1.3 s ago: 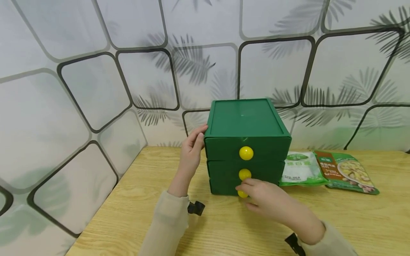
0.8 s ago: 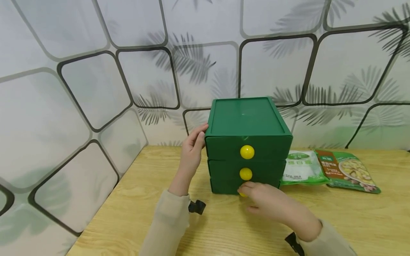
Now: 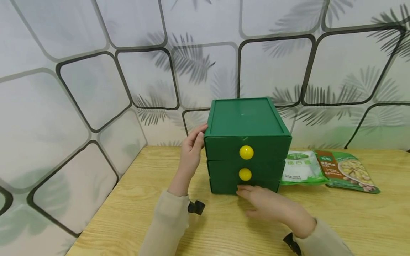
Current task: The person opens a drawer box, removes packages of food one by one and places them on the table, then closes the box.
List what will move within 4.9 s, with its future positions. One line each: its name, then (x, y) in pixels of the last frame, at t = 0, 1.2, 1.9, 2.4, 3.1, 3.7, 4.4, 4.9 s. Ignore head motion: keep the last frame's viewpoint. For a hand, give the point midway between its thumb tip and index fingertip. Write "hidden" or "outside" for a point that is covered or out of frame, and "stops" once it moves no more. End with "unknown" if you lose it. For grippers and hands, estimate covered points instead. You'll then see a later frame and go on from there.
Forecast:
green drawer with yellow knob: (237, 187) (240, 193) (242, 205) (242, 210) (241, 215) (241, 218) stops
right hand: (241, 204) (240, 216) (241, 228) (242, 235) (245, 239) (246, 247) (246, 253) (240, 248)

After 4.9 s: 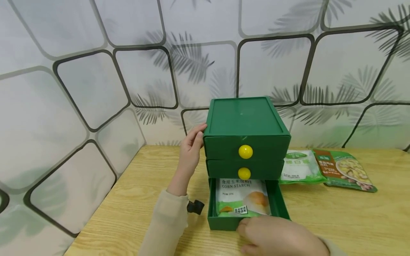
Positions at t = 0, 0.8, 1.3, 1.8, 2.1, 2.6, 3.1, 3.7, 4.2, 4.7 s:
green drawer with yellow knob: (242, 219) (242, 233) (246, 234) stops
white and green corn starch bag: (242, 196) (242, 196) (242, 196) (242, 196) (242, 196) (242, 196) (238, 207) (234, 206) (236, 204) (233, 200)
right hand: (240, 247) outside outside (241, 221) (254, 213) (256, 230) (260, 204) (249, 204) (249, 193) (241, 188)

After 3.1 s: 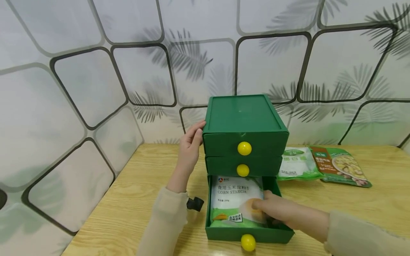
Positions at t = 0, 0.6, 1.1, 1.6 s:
right hand: (259, 201) (247, 201) (248, 190) (240, 185)

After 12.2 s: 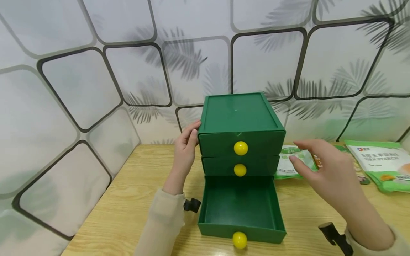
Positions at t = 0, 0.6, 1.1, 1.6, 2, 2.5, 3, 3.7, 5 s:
green drawer with yellow knob: (242, 210) (242, 210) (242, 210) (240, 210) (241, 210) (241, 203) (240, 198) (236, 186) (235, 183)
right hand: (292, 151) (251, 189) (232, 226) (233, 243) (234, 242) (234, 232) (236, 219) (236, 202) (235, 196)

